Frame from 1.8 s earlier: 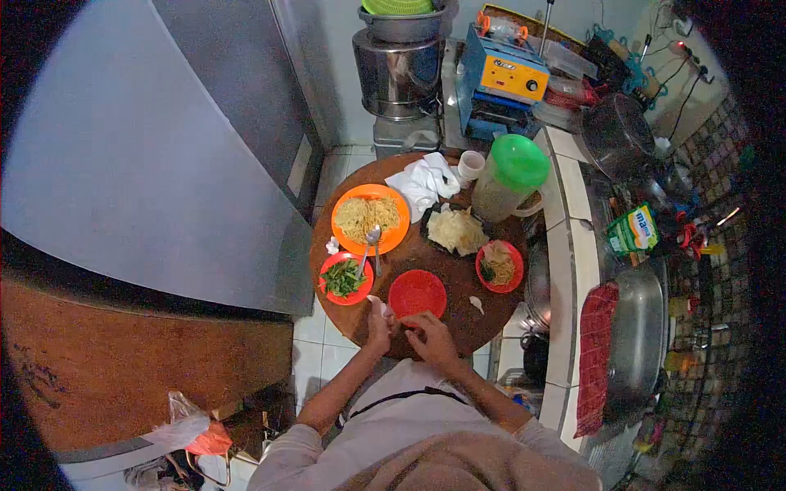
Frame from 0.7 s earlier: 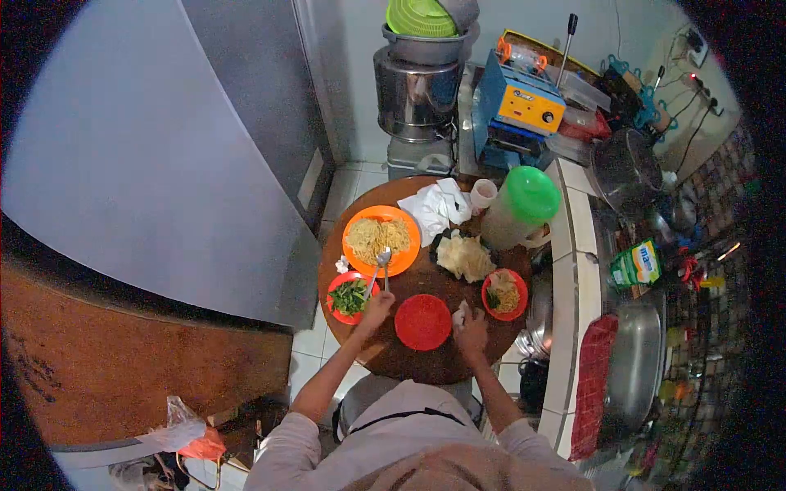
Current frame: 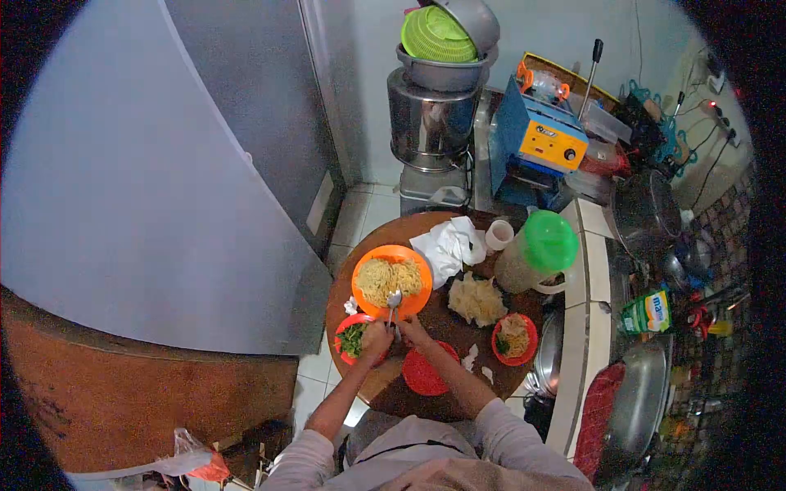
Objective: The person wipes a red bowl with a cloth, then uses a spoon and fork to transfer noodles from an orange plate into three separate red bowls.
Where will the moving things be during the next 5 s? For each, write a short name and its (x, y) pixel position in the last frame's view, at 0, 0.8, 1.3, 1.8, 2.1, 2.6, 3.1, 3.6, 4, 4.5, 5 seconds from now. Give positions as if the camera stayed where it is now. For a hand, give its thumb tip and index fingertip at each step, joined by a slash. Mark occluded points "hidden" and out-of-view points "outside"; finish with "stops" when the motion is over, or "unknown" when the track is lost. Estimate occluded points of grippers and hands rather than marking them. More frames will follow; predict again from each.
metal spoon: (393, 307) (384, 305) (387, 303) (381, 306) (390, 285) (399, 284) (395, 291) (358, 305) (370, 304) (387, 300) (391, 284)
metal fork: (399, 319) (395, 318) (421, 283) (419, 298) (415, 294) (412, 302) (417, 310) (423, 301) (422, 298) stops
left hand: (392, 327)/(384, 325) (383, 324)/(378, 318) (375, 320)/(371, 323) (370, 322)/(370, 322) (378, 301)/(376, 303) (395, 297)/(392, 297) (393, 302)/(389, 303) (348, 322)/(346, 322) (363, 319)/(361, 314) (380, 316)/(379, 318) (387, 299)/(386, 301)
right hand: (396, 319)/(403, 312) (404, 322)/(399, 325) (432, 302)/(435, 295) (430, 315)/(425, 296) (416, 307)/(418, 307) (416, 322)/(416, 308) (428, 324)/(424, 309) (431, 316)/(432, 305) stops

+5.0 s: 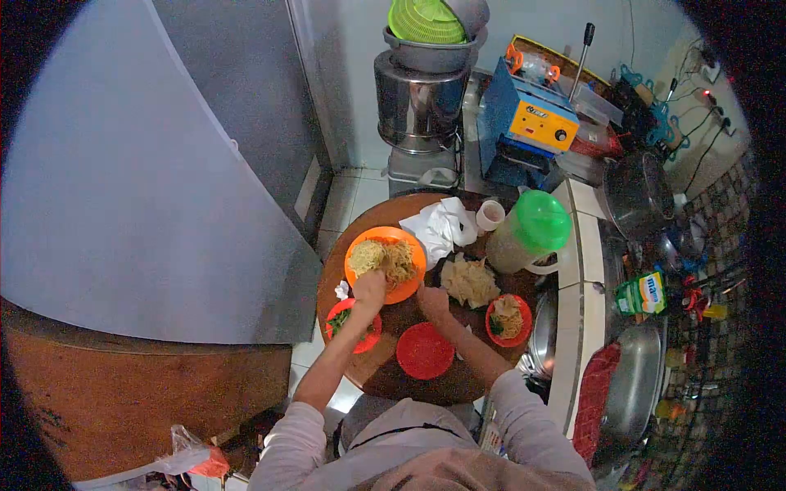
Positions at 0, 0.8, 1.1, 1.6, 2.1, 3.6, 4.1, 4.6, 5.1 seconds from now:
metal spoon: (382, 266) (381, 268) (371, 278) (370, 276) (371, 277) (369, 279) (377, 292) stops
metal fork: (416, 276) (418, 279) (406, 285) (401, 288) (404, 278) (413, 271) (416, 269) (405, 292) (403, 291)
portion of noodles: (398, 261) (395, 270) (388, 275) (391, 272) (389, 275) (395, 271) stops
left hand: (378, 282)/(377, 284) (377, 285)/(376, 286) (362, 295)/(361, 297) (362, 291)/(361, 293) (362, 293)/(362, 295) (363, 300)/(362, 298) (369, 311)/(369, 308) stops
right hand: (421, 293)/(422, 284) (429, 298)/(426, 281) (417, 292)/(413, 276) (414, 298)/(418, 297) (414, 288)/(419, 291) (427, 276)/(422, 272) (426, 281)/(430, 282) (413, 297)/(417, 298) (408, 304)/(413, 307)

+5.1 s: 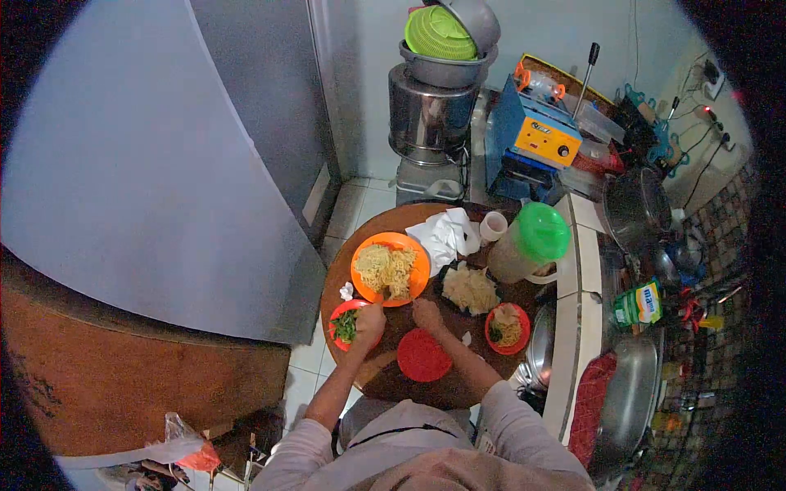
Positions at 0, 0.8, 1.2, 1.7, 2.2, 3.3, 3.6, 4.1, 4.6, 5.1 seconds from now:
metal fork: (407, 295) (407, 297) (409, 296) (412, 290) (413, 286) (407, 288) (420, 272) (414, 287) (408, 288) (407, 289)
left hand: (378, 313)/(375, 314) (373, 308)/(371, 310) (380, 306)/(379, 306) (378, 301)/(376, 301) (366, 309)/(364, 310) (361, 307)/(360, 307) (371, 312)/(368, 314) (380, 310)/(378, 315) (383, 307)/(382, 311) (383, 299)/(382, 302)
right hand: (410, 307)/(415, 311) (414, 302)/(416, 303) (413, 299)/(415, 300) (416, 295)/(418, 295) (425, 301)/(425, 293) (426, 296)/(426, 295) (430, 285)/(433, 280) (422, 302)/(422, 297) (412, 300)/(412, 298) (413, 311)/(414, 296)

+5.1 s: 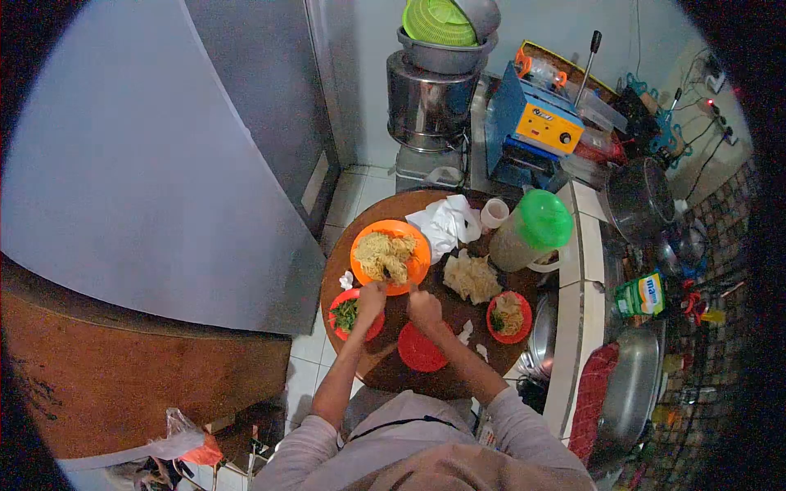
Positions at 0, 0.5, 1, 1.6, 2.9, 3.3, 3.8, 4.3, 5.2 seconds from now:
metal spoon: (386, 275) (384, 261) (384, 258) (406, 284) (414, 349) (413, 350) (412, 343) stops
metal fork: (408, 277) (416, 265) (418, 262) (439, 291) (443, 351) (441, 359) (436, 363) (442, 364) (442, 349)
portion of noodles: (395, 261) (396, 251) (399, 245) (420, 270) (424, 345) stops
left hand: (383, 288)/(382, 291) (380, 266)/(383, 265) (379, 265)/(383, 263) (396, 298)/(399, 294) (405, 363)/(403, 363) (403, 360)/(399, 360) (398, 358)/(396, 357) (405, 352)/(403, 351) (397, 352)/(395, 351)
right hand: (414, 300)/(415, 284) (419, 285)/(425, 270) (422, 283)/(427, 267) (444, 318)/(449, 301) (457, 364)/(458, 360) (452, 372)/(454, 366) (449, 373)/(452, 367) (453, 367)/(454, 366) (452, 358)/(454, 353)

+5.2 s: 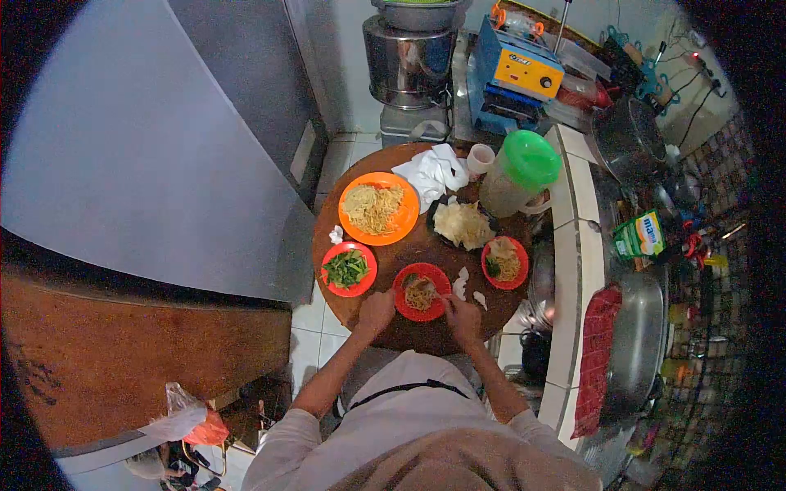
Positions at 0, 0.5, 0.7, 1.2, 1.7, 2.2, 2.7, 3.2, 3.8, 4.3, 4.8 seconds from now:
metal spoon: (404, 284) (400, 290) (400, 289) (384, 260) (347, 228) (345, 230) (347, 228) (345, 229) (349, 230) (350, 232) (356, 231)
metal fork: (436, 293) (443, 291) (448, 294) (428, 253) (371, 218) (379, 221) (382, 223) (395, 222) (386, 205) (398, 220) (392, 225)
left hand: (390, 299)/(389, 300) (386, 304)/(387, 303) (387, 302)/(388, 302) (370, 278)/(371, 275) (339, 250)/(336, 258) (340, 246)/(337, 255) (341, 247)/(340, 253) (341, 246)/(339, 256) (342, 250)/(341, 251) (344, 248)/(341, 257) (349, 252)/(346, 252)
right hand: (447, 301)/(449, 297) (457, 302)/(459, 296) (462, 299)/(463, 296) (450, 263)/(447, 265) (377, 217)/(380, 219) (385, 221)/(389, 223) (389, 222)/(393, 220) (405, 223)/(413, 225) (393, 209)/(400, 211) (411, 227)/(410, 226) (404, 230)/(392, 223)

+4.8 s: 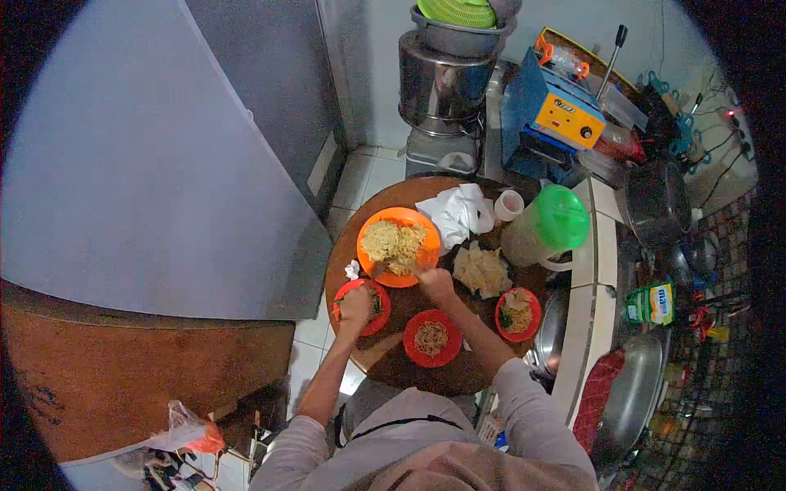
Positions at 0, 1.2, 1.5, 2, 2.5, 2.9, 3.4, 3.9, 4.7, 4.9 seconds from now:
metal spoon: (375, 273) (392, 274) (391, 274) (388, 263) (392, 265) (390, 266) (387, 265) (387, 265) (381, 268) (381, 268)
metal fork: (411, 269) (413, 276) (414, 278) (421, 269) (423, 269) (429, 261) (420, 272) (412, 273) (404, 275) (406, 279)
left hand: (365, 294)/(362, 293) (385, 292)/(383, 294) (386, 290)/(383, 294) (384, 279)/(381, 281) (388, 279)/(385, 281) (383, 284)/(380, 284) (378, 285)/(378, 281) (373, 287)/(368, 290) stops
right hand: (423, 275)/(412, 267) (419, 287)/(424, 290) (421, 284)/(420, 281) (425, 273)/(424, 275) (429, 279)/(427, 276) (437, 280)/(439, 273) (438, 290)/(425, 273) (420, 281)/(417, 268) (415, 292)/(409, 275) (422, 295)/(415, 279)

